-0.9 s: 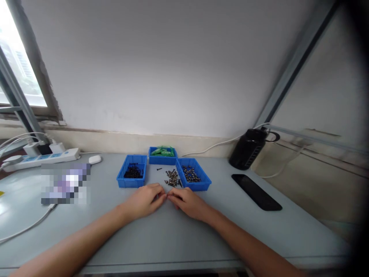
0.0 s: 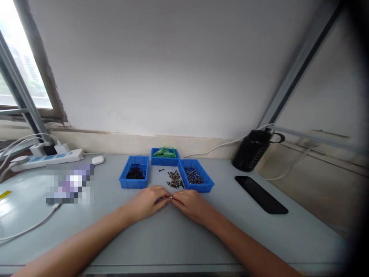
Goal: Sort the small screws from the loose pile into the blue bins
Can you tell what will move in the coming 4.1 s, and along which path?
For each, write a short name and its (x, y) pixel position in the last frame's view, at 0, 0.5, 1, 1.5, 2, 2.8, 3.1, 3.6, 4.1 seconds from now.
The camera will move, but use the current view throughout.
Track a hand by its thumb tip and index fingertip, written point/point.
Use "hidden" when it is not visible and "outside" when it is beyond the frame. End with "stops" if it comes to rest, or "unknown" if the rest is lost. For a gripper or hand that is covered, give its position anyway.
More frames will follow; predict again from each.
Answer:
left hand: (170, 200)/(171, 201) (172, 204)/(169, 206) (167, 200)/(167, 203) (166, 200)/(169, 200) (166, 201)/(165, 206) (168, 206)/(169, 208) (164, 201)/(166, 203) (167, 204)/(166, 209) (169, 202)/(164, 206)
right hand: (172, 200)/(175, 207) (172, 201)/(176, 210) (175, 203)/(172, 205) (170, 199)/(172, 201) (172, 203)/(170, 201) (172, 207)/(173, 207) (174, 202)/(173, 200) stops

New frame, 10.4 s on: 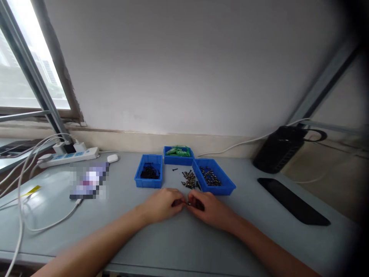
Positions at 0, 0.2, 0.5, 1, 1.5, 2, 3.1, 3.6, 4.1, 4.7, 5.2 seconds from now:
small black screw with silver nut: (189, 203) (189, 203) (187, 201) (186, 201) (186, 203) (188, 199) (187, 201) (199, 186) hidden hidden hidden
left hand: (182, 206)/(185, 208) (182, 205)/(184, 207) (182, 205)/(184, 206) (182, 205)/(182, 207) (184, 205)/(183, 208) (185, 202)/(185, 207) (184, 204)/(185, 207) (185, 205)/(189, 196) (181, 204)/(181, 203) (181, 202)/(178, 202) (179, 200)/(178, 199)
right hand: (189, 207)/(191, 208) (189, 206)/(190, 206) (189, 204)/(189, 205) (189, 204)/(187, 202) (189, 204)/(189, 208) (191, 202)/(185, 202) (191, 205)/(186, 202) (203, 188)/(199, 185) (200, 194)/(195, 191) (193, 199)/(188, 196) (190, 194)/(185, 195)

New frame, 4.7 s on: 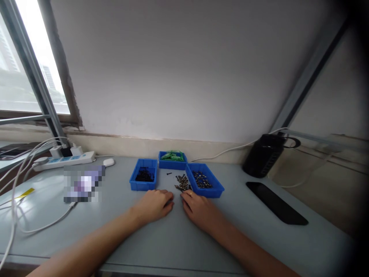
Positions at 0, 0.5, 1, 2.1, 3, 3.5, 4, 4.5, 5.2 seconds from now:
small black screw: hidden (174, 193) (176, 197) (177, 198) (176, 197) (176, 197) (176, 199) (176, 198) (177, 201)
left hand: (173, 203)/(170, 204) (171, 202)/(171, 201) (173, 201)/(173, 203) (174, 198)/(176, 201) (175, 200)/(178, 200) (175, 201)/(177, 201) (172, 203)/(176, 204) (173, 201)/(175, 203) (172, 203)/(172, 206)
right hand: (185, 200)/(180, 198) (182, 195)/(177, 197) (182, 196)/(177, 198) (181, 197)/(184, 205) (179, 199)/(178, 205) (177, 200)/(178, 205) (178, 199)/(177, 204) (180, 200)/(179, 204) (179, 203)/(179, 202)

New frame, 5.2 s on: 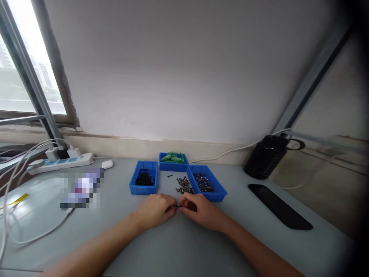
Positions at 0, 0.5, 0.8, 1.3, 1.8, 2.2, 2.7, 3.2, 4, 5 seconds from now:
right hand: (181, 208)/(181, 208) (182, 208)/(181, 208) (183, 207)/(181, 207) (181, 208)/(180, 210) (182, 210)/(181, 215) (181, 209)/(179, 211) (182, 207)/(182, 212) (181, 211)/(184, 216) (180, 208)/(181, 212) (181, 211)/(182, 217)

